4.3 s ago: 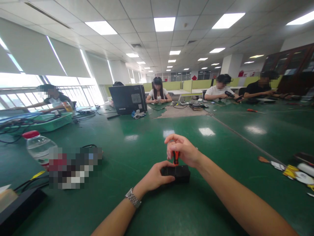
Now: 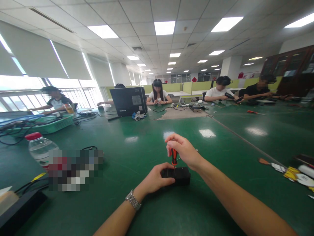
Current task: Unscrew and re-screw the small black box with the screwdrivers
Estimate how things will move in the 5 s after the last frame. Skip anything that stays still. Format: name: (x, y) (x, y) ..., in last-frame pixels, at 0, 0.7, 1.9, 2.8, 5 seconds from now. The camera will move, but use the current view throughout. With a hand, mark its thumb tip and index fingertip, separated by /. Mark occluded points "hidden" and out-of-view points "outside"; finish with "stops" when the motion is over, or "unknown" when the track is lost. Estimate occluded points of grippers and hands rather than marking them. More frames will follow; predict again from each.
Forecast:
small black box: (177, 176) (176, 176) (166, 166) (169, 167) hidden
orange and black screwdriver: (174, 156) (176, 157) (196, 148) (188, 154) (191, 147)
left hand: (174, 181)/(175, 170) (174, 181)/(175, 170) (164, 163)/(164, 160) (168, 170)/(168, 160) unknown
right hand: (169, 144)/(167, 143) (167, 146)/(166, 144) (196, 155)/(196, 156) (190, 160)/(188, 159) (193, 149)/(194, 146)

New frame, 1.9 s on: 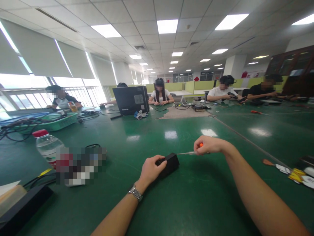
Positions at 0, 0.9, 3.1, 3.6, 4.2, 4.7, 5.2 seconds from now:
small black box: (168, 165) (171, 166) hidden hidden (147, 170) (179, 168) (179, 167)
orange and black screwdriver: (199, 147) (190, 153) (193, 147) (194, 147) (191, 144) (195, 138) (195, 140)
left hand: (166, 161)/(166, 159) (170, 169)/(170, 159) unknown
right hand: (199, 154)/(198, 156) (192, 160)/(190, 159) (195, 149)/(196, 145) (195, 148)/(197, 146) (186, 141)/(190, 146) (193, 120)/(194, 131) (195, 124)/(197, 133)

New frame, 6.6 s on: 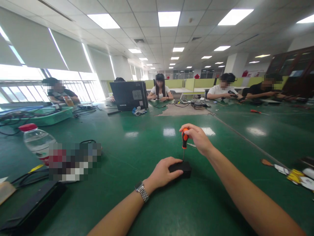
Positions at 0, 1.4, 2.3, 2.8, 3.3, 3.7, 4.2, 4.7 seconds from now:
orange and black screwdriver: (184, 140) (188, 143) (188, 145) (188, 145) (187, 145) stops

